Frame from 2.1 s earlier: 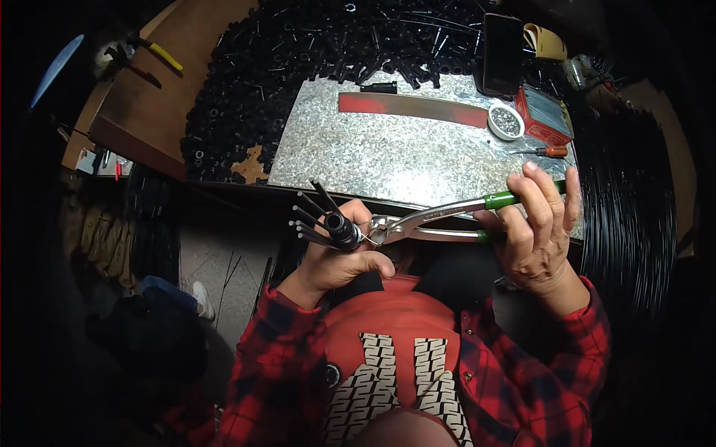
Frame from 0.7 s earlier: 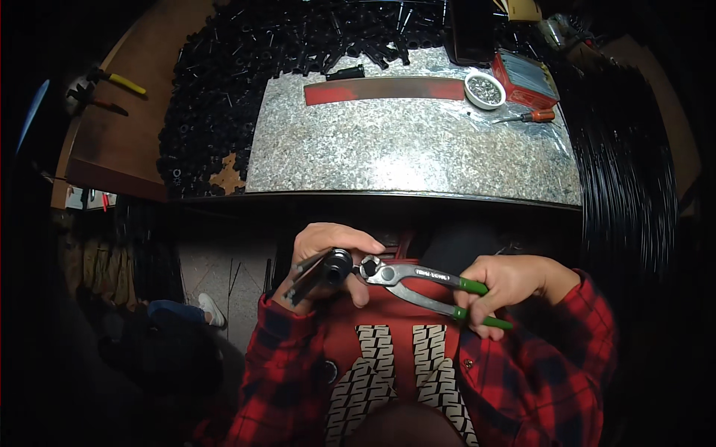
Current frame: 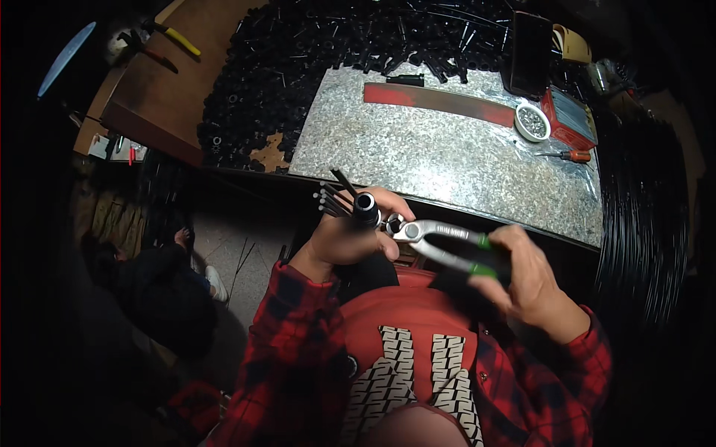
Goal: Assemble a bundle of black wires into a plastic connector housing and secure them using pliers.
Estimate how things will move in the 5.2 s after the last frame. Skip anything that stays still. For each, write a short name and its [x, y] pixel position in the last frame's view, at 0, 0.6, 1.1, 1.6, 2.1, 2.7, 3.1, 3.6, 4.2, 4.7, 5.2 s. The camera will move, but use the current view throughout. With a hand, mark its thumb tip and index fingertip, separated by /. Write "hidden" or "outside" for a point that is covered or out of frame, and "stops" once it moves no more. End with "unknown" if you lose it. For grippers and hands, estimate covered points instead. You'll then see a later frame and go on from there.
green-handled pliers: [441, 244] [450, 240] [436, 245] [535, 114] [499, 102] [494, 135] [466, 201] [459, 204] [467, 203] [459, 208] [405, 175]
black wire bundle with plastic connector: [357, 210] [385, 222] [368, 212] [355, 226] [379, 249] [384, 226] [391, 232] [388, 232] [410, 222] [411, 221] [384, 227]
left hand: [395, 274]/[407, 218] [417, 280]/[426, 219] [405, 264]/[416, 207] [400, 266]/[393, 199] [422, 281]/[414, 216] [425, 262]/[407, 197] [425, 270]/[412, 202] [419, 273]/[409, 201] [434, 269]/[416, 193] [435, 266]/[413, 193] [411, 279]/[409, 198]
right hand: [481, 275]/[492, 246] [497, 262]/[480, 224] [446, 267]/[461, 258] [548, 144]/[549, 141] [531, 121]/[535, 121] [454, 186]/[455, 192] [410, 241]/[408, 238] [408, 239]/[407, 238] [421, 237]/[420, 227] [422, 231]/[419, 227] [395, 245]/[406, 230]

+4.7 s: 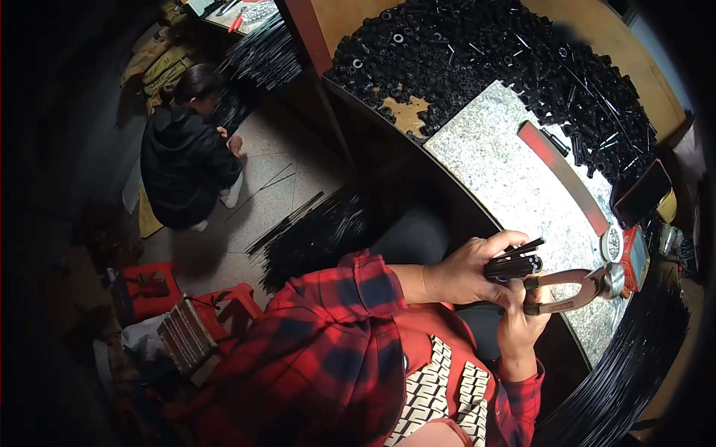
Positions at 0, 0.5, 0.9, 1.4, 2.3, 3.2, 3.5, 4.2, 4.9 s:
green-handled pliers: [571, 288] [560, 240] [533, 280] [532, 290] [526, 293] [533, 290] [574, 268] [573, 320] [573, 320]
black wire bundle with plastic connector: [512, 266] [492, 258] [446, 224] [459, 235] [465, 234] [453, 218] [424, 156] [545, 287] [526, 293]
left hand: [512, 315]/[526, 244] [491, 315]/[519, 245] [460, 286]/[491, 231] [476, 298]/[498, 258] [485, 304]/[500, 247] [487, 265]/[490, 233] [466, 171]/[453, 190] [470, 198]/[505, 251] [618, 275]/[614, 197]
right hand: [514, 279]/[514, 275] [495, 279]/[507, 271] [521, 322]/[538, 272] [525, 312]/[537, 274] [515, 328]/[532, 277] [511, 325]/[531, 276] [552, 289]/[582, 260] [594, 340]/[593, 311] [479, 296]/[494, 298]

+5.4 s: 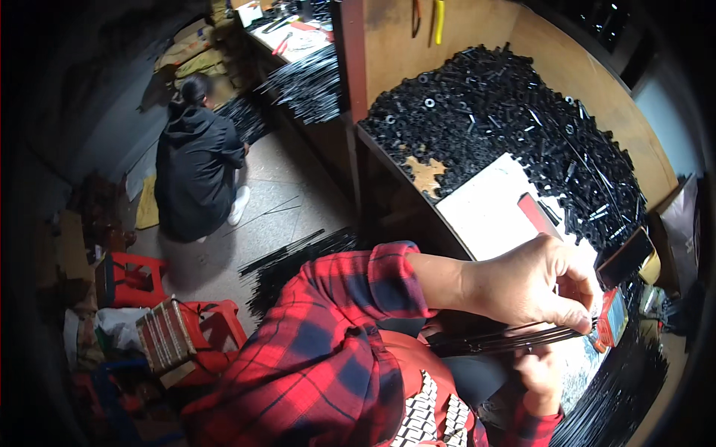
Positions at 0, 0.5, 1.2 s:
black wire bundle with plastic connector: [509, 339] [518, 333] [521, 327]
left hand: [586, 327]/[584, 320] [584, 308]/[589, 299] [417, 173]/[416, 172]
right hand: [510, 358]/[515, 338] [564, 326]/[568, 298] [578, 310]/[577, 296]

